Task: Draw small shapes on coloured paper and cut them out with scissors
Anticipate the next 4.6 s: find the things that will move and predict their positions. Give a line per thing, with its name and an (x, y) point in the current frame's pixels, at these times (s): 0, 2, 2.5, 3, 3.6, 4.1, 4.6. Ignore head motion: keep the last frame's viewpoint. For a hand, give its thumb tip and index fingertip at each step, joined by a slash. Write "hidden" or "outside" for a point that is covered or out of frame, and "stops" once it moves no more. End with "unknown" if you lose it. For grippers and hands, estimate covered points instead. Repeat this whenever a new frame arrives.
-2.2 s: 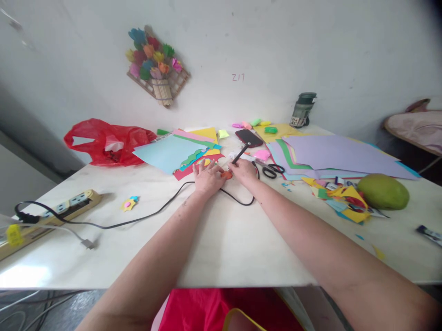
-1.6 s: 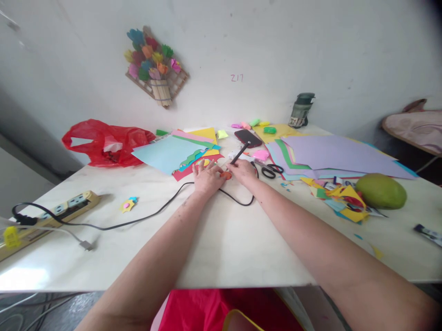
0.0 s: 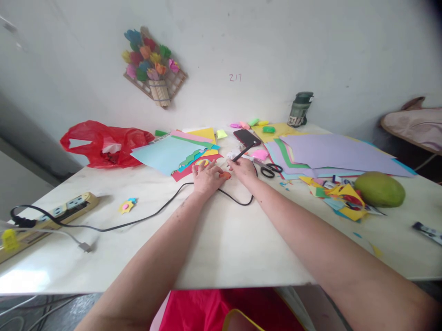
black pen: (242, 153) (242, 152) (241, 158) (245, 152) (240, 167) stops
orange paper circle: (226, 176) (223, 177) (214, 167) (217, 168) (220, 169) (229, 163) (231, 167)
left hand: (227, 177)/(223, 175) (222, 176)/(219, 176) (211, 162)/(208, 169) unknown

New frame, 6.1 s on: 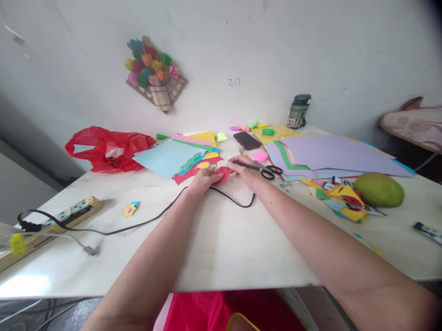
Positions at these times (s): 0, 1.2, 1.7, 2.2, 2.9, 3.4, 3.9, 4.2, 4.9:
black pen: (247, 165) (250, 157) (245, 155) (246, 156) (241, 156) stops
left hand: (227, 174)/(221, 176) (222, 177)/(222, 174) (217, 177)/(223, 175) (221, 181)/(228, 178) (221, 185)/(230, 184) stops
right hand: (228, 164)/(229, 163) (231, 160)/(231, 167) (227, 164)/(229, 167) (230, 170)/(229, 170) (229, 174)/(230, 175) stops

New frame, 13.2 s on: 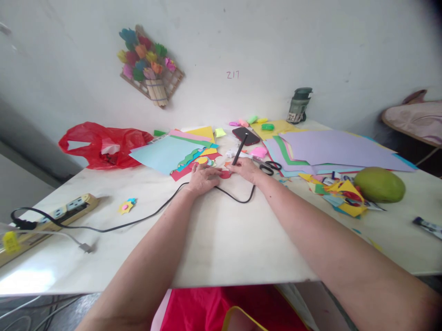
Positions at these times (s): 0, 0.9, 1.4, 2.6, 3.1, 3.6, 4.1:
black pen: (240, 150) (247, 151) (246, 161) (228, 158) stops
red paper circle: (225, 175) (225, 175) (225, 174) (216, 164) (225, 163) stops
black-handled scissors: (267, 165) (267, 165) (267, 165) (262, 144) (265, 147) (259, 147) (243, 150)
left hand: (218, 181)/(225, 176) (228, 175)/(219, 173) (223, 173)/(218, 175) (219, 161)/(210, 164) (229, 162)/(226, 163) stops
right hand: (226, 168)/(228, 171) (229, 160)/(229, 162) (233, 161)/(229, 158) (256, 159)/(256, 156) (265, 165)/(262, 160) (261, 158)/(262, 159) (231, 153)/(235, 154)

